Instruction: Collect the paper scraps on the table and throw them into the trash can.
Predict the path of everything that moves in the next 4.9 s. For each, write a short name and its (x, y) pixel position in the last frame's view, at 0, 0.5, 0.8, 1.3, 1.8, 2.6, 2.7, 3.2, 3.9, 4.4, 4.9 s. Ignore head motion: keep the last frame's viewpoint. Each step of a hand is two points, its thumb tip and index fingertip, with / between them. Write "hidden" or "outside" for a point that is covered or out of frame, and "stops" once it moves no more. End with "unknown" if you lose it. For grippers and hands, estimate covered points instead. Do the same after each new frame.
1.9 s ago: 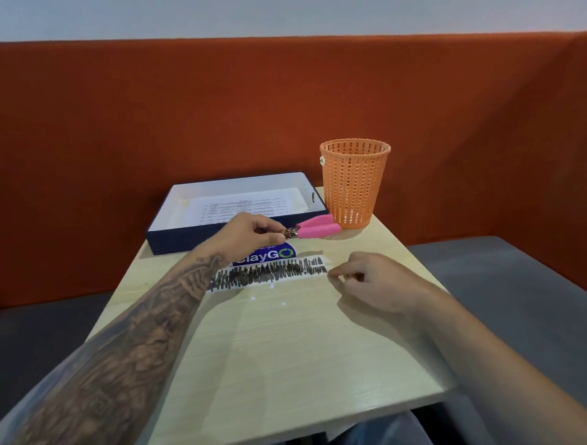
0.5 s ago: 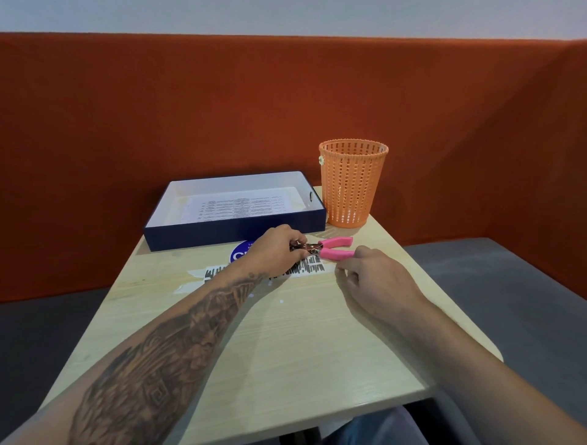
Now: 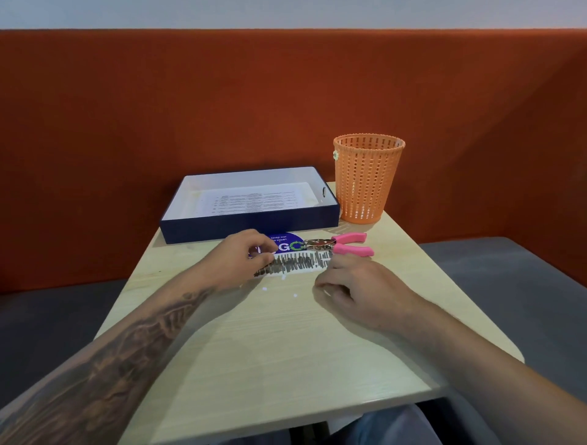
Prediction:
left hand: (272, 252)/(276, 250) (265, 279)/(269, 269) (279, 284)/(278, 270) (281, 296)/(288, 278) (274, 285)/(277, 276) (284, 286)/(280, 277) (291, 288)/(283, 283) (279, 273)/(289, 275) (280, 282)/(285, 279) stops
right hand: (333, 285)/(319, 293) (307, 274)/(304, 273) (316, 268)/(308, 264) (321, 273)/(310, 269) (329, 272)/(315, 272) (300, 288)/(304, 285) (295, 290)/(299, 289) (307, 282)/(295, 277) (314, 285)/(288, 289) (287, 299)/(292, 290) (294, 287)/(299, 289)

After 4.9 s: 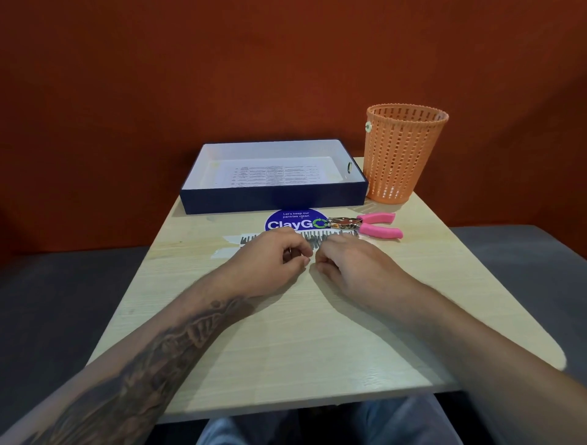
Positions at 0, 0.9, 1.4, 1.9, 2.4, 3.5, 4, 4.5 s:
left hand: (306, 258)/(311, 256) (329, 262)/(330, 263) (323, 249)/(318, 257) (342, 141)/(342, 153) (401, 90)/(400, 100) (386, 96)/(390, 100) (318, 236)/(321, 237) (312, 263)/(315, 257)
right hand: (318, 263)/(323, 266) (336, 242)/(338, 252) (342, 240)/(343, 249) (389, 138)/(387, 151) (415, 92)/(411, 100) (401, 93)/(393, 95) (339, 249)/(327, 249) (327, 268)/(317, 267)

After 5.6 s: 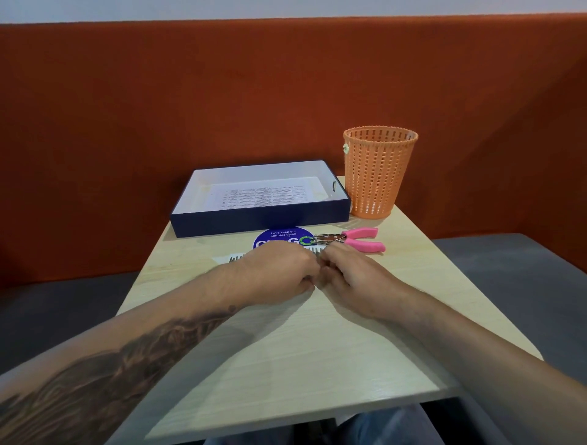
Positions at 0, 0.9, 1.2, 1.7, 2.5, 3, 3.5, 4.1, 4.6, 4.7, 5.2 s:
left hand: (309, 279)/(309, 284) (301, 281)/(302, 283) (303, 277)/(299, 282) (303, 254)/(298, 263) (370, 123)/(370, 130) (368, 128)/(373, 132) (363, 131)/(366, 128) (300, 267)/(307, 270) (302, 287)/(309, 289) (304, 287)/(310, 289) (294, 279)/(300, 270)
right hand: (322, 270)/(322, 273) (329, 261)/(330, 267) (331, 262)/(330, 269) (334, 254)/(333, 262) (387, 117)/(383, 125) (394, 128)/(380, 129) (387, 119)/(379, 117) (322, 277)/(316, 282) (328, 288)/(306, 291) (326, 290)/(305, 292) (338, 280)/(323, 267)

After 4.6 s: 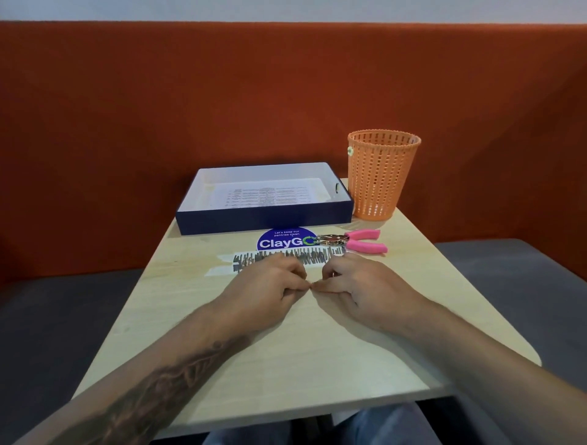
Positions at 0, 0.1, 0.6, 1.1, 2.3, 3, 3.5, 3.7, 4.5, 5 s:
left hand: (306, 285)/(312, 287) (308, 285)/(313, 287) (298, 277)/(304, 269) (304, 270)/(302, 270) (303, 260)/(303, 264) (376, 124)/(375, 129) (371, 127)/(371, 132) (372, 134)/(370, 136) (350, 172)/(355, 173) (339, 236)/(342, 233)
right hand: (332, 286)/(309, 289) (329, 288)/(309, 290) (341, 279)/(327, 266) (332, 282)/(328, 276) (349, 255)/(353, 250) (390, 125)/(392, 126) (391, 135)/(382, 133) (389, 138)/(386, 133) (377, 223)/(365, 220) (375, 230)/(361, 224)

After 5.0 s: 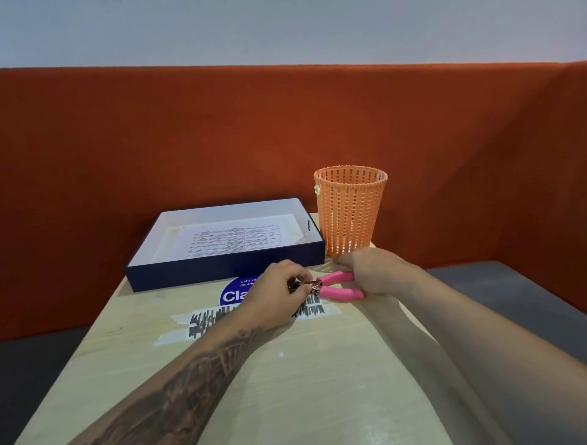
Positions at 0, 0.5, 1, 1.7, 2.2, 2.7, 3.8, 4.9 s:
tiny white paper scrap: (282, 354) (282, 354) (282, 354) hidden hidden hidden hidden (309, 190)
left hand: (310, 283)/(313, 279) (303, 291)/(308, 287) (282, 326)/(288, 325) (275, 358)/(280, 366) (263, 343)/(274, 337) (270, 335)/(270, 333) (266, 355)/(304, 354) (310, 189)/(311, 192)
right hand: (350, 272)/(335, 265) (395, 285)/(366, 282) (361, 333)/(341, 342) (313, 355)/(292, 357) (327, 337)/(310, 323) (318, 320)/(320, 328) (329, 299)/(328, 304) (354, 169)/(353, 175)

